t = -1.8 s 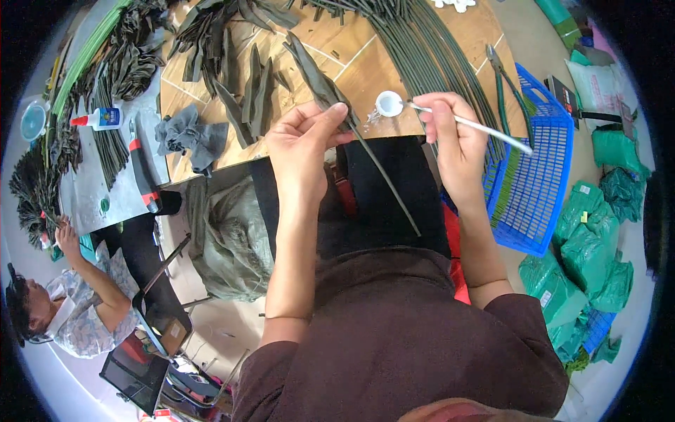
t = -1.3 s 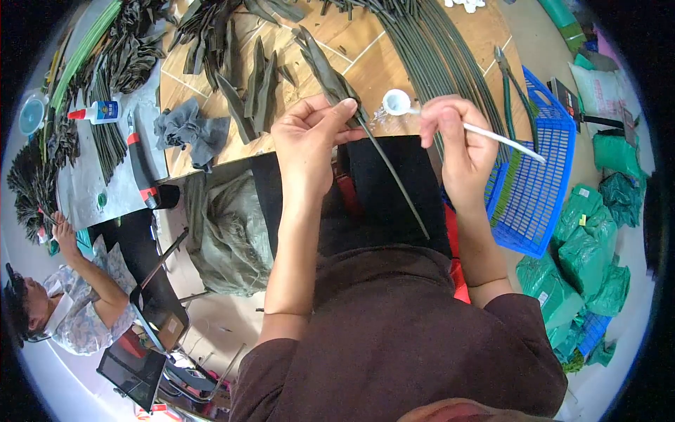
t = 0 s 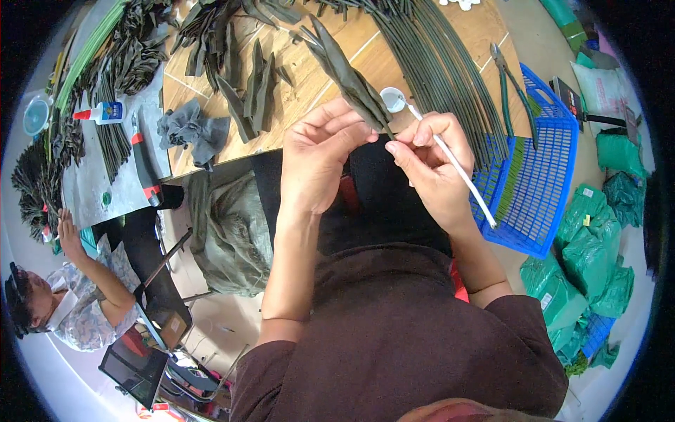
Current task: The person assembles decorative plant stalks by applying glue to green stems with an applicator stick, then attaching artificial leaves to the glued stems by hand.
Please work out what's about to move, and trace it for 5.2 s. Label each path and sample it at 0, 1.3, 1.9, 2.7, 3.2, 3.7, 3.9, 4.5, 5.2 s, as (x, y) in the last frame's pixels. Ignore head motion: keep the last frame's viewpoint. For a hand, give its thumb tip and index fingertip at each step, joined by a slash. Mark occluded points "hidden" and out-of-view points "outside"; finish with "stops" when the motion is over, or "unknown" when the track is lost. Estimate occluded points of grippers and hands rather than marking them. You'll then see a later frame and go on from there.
white glue applicator stick: (451, 160) (443, 179) (442, 178) (449, 174) (445, 184) (439, 180) (436, 182) outside (500, 111)
green stem with dark leaves: (386, 129) (371, 127) (375, 123) (381, 125) (372, 123) (368, 112) (354, 114) (339, 30) outside
left hand: (362, 124)/(362, 105) (357, 108)/(356, 107) (357, 109)/(357, 104) (370, 117)/(364, 100) (361, 117)/(354, 97) (357, 114)/(376, 101) (346, 113)/(359, 112) (296, 131)/(302, 115) (235, 113)/(231, 111)
right hand: (393, 148)/(416, 138) (450, 175)/(400, 146) (392, 168)/(416, 152) (399, 163)/(422, 153) (395, 165)/(419, 153) (390, 165)/(413, 153) (384, 166)/(408, 151) outside (473, 68)/(470, 65)

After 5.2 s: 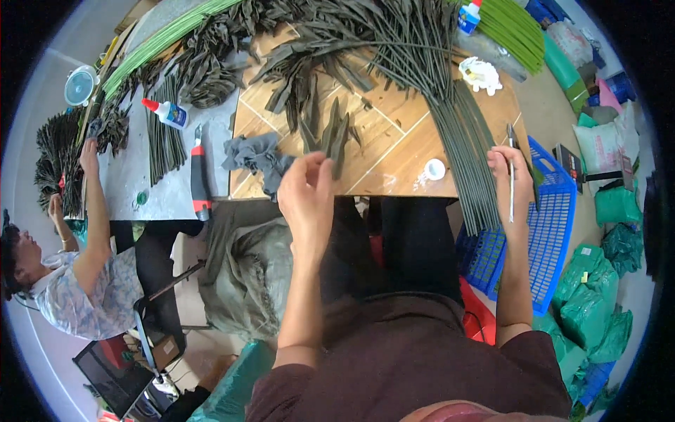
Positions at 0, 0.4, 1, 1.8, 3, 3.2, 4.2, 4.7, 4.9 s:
white glue applicator stick: (512, 185) (505, 200) (475, 191) (505, 236) (467, 238) (497, 216) (467, 204) (491, 221) (472, 229)
dark artificial leaf: hidden (346, 137) (341, 143) (373, 144) (380, 165) (384, 168) (397, 164) (392, 164) (389, 161)
left hand: (327, 165)/(322, 162) (346, 159)/(333, 160) (344, 157)/(346, 157) (371, 156)/(377, 160) (387, 172)/(388, 175) (388, 172)/(389, 176) (401, 169)/(400, 175) (399, 174)/(399, 176) (396, 171)/(396, 171)
right hand: (496, 155)/(494, 152) (491, 178)/(495, 172) (472, 179)/(478, 175) (492, 219)/(503, 216) (451, 221)/(449, 214) (486, 196)/(465, 188) (448, 197)/(440, 196) (484, 213)/(460, 208) (447, 219)/(446, 214)

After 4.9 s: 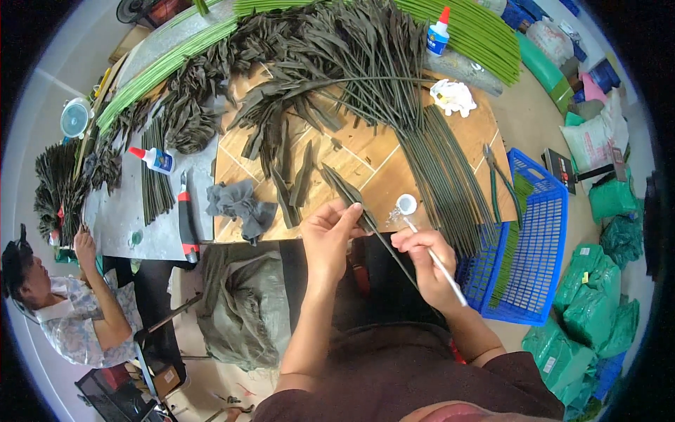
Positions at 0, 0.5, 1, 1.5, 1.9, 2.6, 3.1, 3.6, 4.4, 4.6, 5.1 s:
white glue applicator stick: (436, 260) (423, 252) (418, 256) (423, 256) (434, 264) (423, 271) (433, 274) (420, 272) (425, 244) (439, 160) (363, 93)
thin green stem: (388, 247) (376, 234) (373, 239) (380, 239) (380, 246) (384, 246) (388, 247) (377, 234) (376, 179) hidden hidden
dark artificial leaf: (349, 196) (348, 197) (344, 194) (351, 191) (352, 192) (350, 193) (344, 208) (338, 180) (342, 128) hidden hidden
left hand: (356, 206)/(357, 206) (342, 214)/(350, 210) (356, 222)/(353, 208) (365, 218)/(363, 206) (360, 215)/(357, 208) (363, 220)/(359, 210) (371, 238)/(369, 227) (343, 221)/(352, 205) (339, 225)/(339, 204) (335, 225)/(338, 211) (317, 232)/(321, 225)
right hand: (408, 252)/(408, 246) (381, 247)/(396, 241) (376, 251)/(391, 245) (384, 250)/(395, 245) (416, 252)/(400, 240) (389, 266)/(406, 258) (398, 264)/(418, 256) (388, 259)/(403, 253) (393, 228)/(411, 225) (411, 131)/(423, 131) (352, 82)/(351, 76)

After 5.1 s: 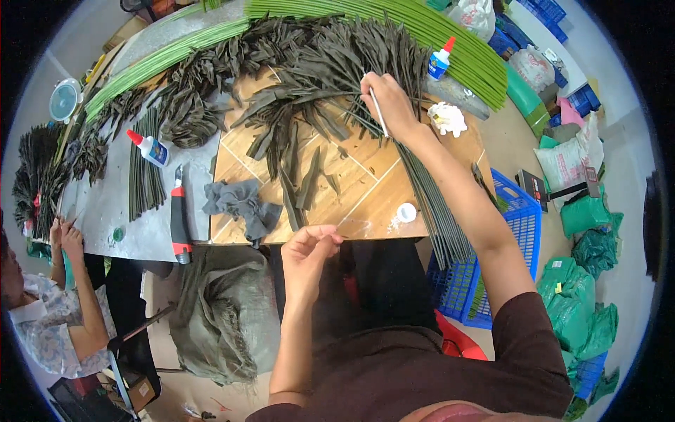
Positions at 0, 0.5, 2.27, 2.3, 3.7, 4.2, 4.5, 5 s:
white glue applicator stick: (377, 108) (392, 86) (397, 226) (395, 226) (411, 177) (419, 169) (457, 191) (447, 284)
dark artificial leaf: (310, 181) (310, 181) (337, 198) (334, 199) (243, 189) (223, 210) (276, 201) (336, 196)
left hand: (330, 237)/(334, 230) (318, 237)/(323, 231) (342, 217)/(343, 213) (338, 217)/(339, 213) (238, 228)/(244, 232) (220, 255)/(228, 260) (263, 239)/(267, 240) (343, 223)/(349, 220)
right hand: (367, 96)/(369, 90) (383, 73)/(388, 67) (359, 212)/(374, 202) (358, 211)/(372, 202) (401, 166)/(406, 160) (407, 170)/(419, 160) (441, 186)/(452, 176) (430, 257)/(445, 255)

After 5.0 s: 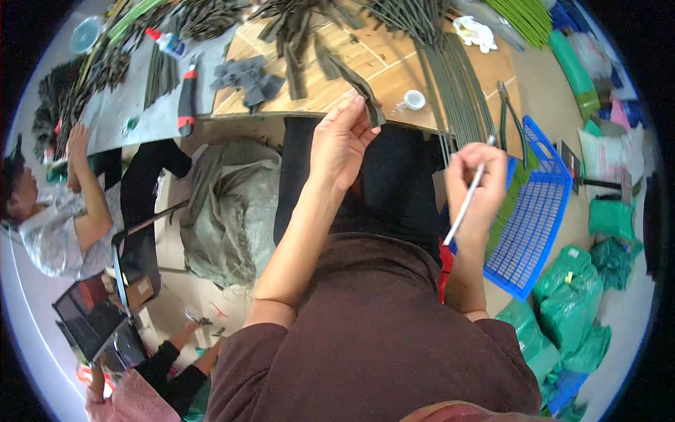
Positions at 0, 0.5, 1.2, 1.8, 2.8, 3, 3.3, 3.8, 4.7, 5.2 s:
white glue applicator stick: (469, 192) (428, 156) (412, 152) (438, 137) (440, 89) (430, 89) (439, 86) (429, 101) (427, 103) (432, 96)
thin green stem: (440, 121) (395, 112) (384, 108) (385, 111) (396, 101) (396, 100) (395, 96) (402, 86) (404, 84) (408, 87)
dark artificial leaf: (356, 82) (352, 68) (353, 67) (358, 70) (378, 64) (379, 63) (377, 60) (385, 60) (390, 57) (393, 55)
left hand: (355, 97)/(362, 96) (347, 81)/(357, 78) (354, 76)/(352, 72) (358, 78)/(357, 78) (378, 70)/(377, 68) (379, 70)/(379, 68) (377, 69)/(377, 66) (379, 66)/(384, 63) (395, 70)/(397, 65) (397, 67)/(394, 65)
right hand: (453, 155)/(470, 154) (406, 133)/(420, 127) (398, 132)/(405, 124) (420, 115)/(417, 108) (425, 79)/(417, 84) (412, 81)/(405, 86) (427, 79)/(418, 81) (402, 93)/(416, 92) (405, 94)/(417, 94) (424, 87)/(417, 96)

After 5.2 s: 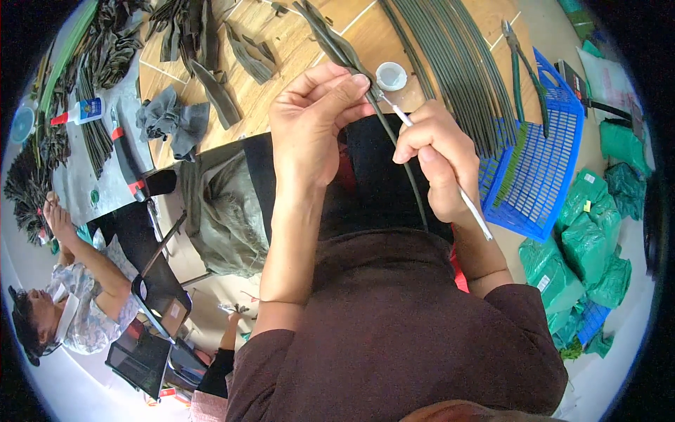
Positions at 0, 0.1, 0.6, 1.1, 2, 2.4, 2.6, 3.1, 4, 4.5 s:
white glue applicator stick: (441, 164) (440, 159) (457, 133) (456, 134) (439, 162) (455, 157) (465, 160) (442, 172) (462, 159) (482, 153)
thin green stem: (386, 123) (387, 122) (397, 96) (391, 92) (334, 53) (350, 61) (367, 64) (358, 99) (393, 100) (401, 112)
dark artificial leaf: (340, 50) (340, 49) (346, 37) (344, 33) outside outside outside (278, 5) outside outside
dark artificial leaf: (249, 54) (249, 54) (249, 54) (249, 54) (249, 54) (233, 36) (286, 36) (330, 42) (337, 54) (339, 57)
left hand: (353, 79)/(346, 71) (354, 78)/(349, 69) (359, 66)/(354, 53) (370, 70)/(376, 59) (225, 60)/(211, 72) (207, 53)/(215, 65) (219, 57)/(236, 50) (326, 62)/(281, 24) (346, 67)/(352, 49) (361, 62)/(350, 48)
right hand: (423, 151)/(408, 155) (425, 145)/(410, 152) (406, 119)/(432, 119) (402, 118)/(429, 117) (377, 129)/(413, 137) (384, 126)/(423, 130) (397, 131)/(434, 134) (387, 135)/(406, 143) (413, 124)/(432, 131) (442, 118)/(442, 115)

